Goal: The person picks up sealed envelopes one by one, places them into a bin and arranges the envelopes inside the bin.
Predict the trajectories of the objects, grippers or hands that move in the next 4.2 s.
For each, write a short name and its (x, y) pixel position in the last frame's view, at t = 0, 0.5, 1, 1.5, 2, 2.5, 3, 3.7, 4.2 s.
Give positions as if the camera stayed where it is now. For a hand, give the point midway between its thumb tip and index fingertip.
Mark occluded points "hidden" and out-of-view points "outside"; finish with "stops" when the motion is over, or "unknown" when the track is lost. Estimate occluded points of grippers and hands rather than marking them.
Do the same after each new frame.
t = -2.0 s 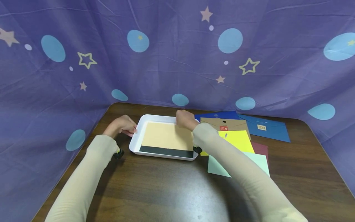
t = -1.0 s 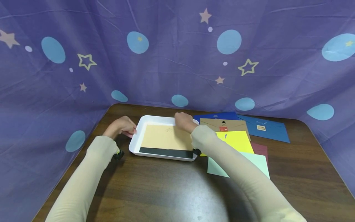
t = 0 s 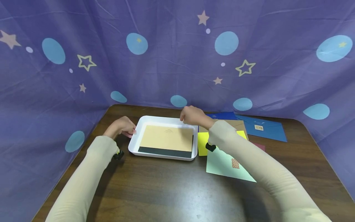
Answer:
right hand: (179, 122) (198, 121) (221, 124) (233, 141) (233, 151) (237, 158) stops

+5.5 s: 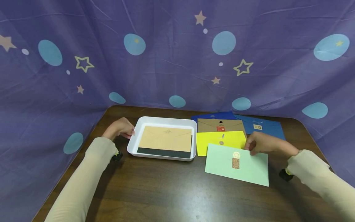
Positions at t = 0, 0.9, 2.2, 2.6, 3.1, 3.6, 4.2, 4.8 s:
mint green envelope: (237, 164) (237, 161) (229, 147) (228, 140) (220, 131) (211, 121) (188, 112) (174, 112)
right hand: (244, 154) (245, 150) (240, 138) (239, 132) (233, 125) (225, 116) (204, 108) (192, 110)

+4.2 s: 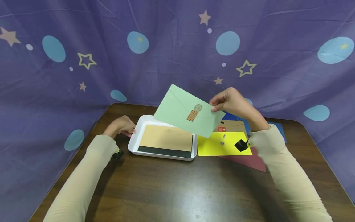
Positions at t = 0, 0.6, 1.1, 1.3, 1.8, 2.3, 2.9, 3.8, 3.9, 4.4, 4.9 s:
mint green envelope: (190, 112) (176, 111) (174, 123) (173, 127) (172, 133) (170, 137) (167, 137) (166, 138) (166, 138) (166, 140) (166, 140)
right hand: (206, 108) (194, 110) (187, 117) (185, 119) (181, 124) (177, 126) (174, 126) (173, 126) (173, 127) (173, 129) (174, 130)

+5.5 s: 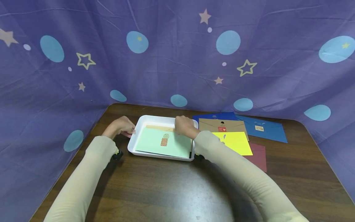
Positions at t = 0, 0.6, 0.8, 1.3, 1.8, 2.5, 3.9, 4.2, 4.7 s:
right hand: (173, 131) (173, 129) (174, 130) (182, 128) (201, 124) (222, 125) (233, 137) stops

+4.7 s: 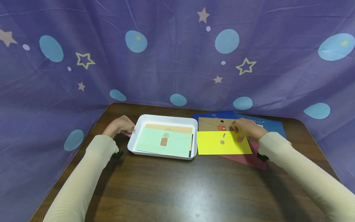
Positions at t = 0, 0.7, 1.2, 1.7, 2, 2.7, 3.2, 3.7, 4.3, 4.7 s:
yellow envelope: (224, 142) (224, 141) (224, 143) (223, 144) (223, 143) (227, 140) (226, 139) (227, 137) (232, 129) (224, 123)
right hand: (232, 137) (232, 137) (233, 137) (238, 137) (243, 137) (245, 130) (245, 130) (246, 129) (254, 123) (247, 120)

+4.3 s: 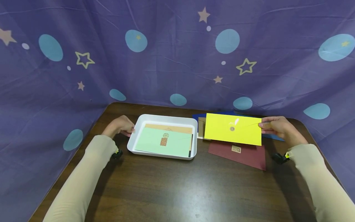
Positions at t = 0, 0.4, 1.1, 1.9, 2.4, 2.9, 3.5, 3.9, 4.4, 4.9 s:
yellow envelope: (233, 129) (224, 123) (206, 126) (195, 130) (191, 131) (186, 132) (177, 132) (173, 132) (169, 132) (167, 134)
right hand: (254, 123) (247, 120) (228, 119) (215, 121) (210, 121) (204, 121) (195, 123) (191, 124) (187, 123) (185, 124)

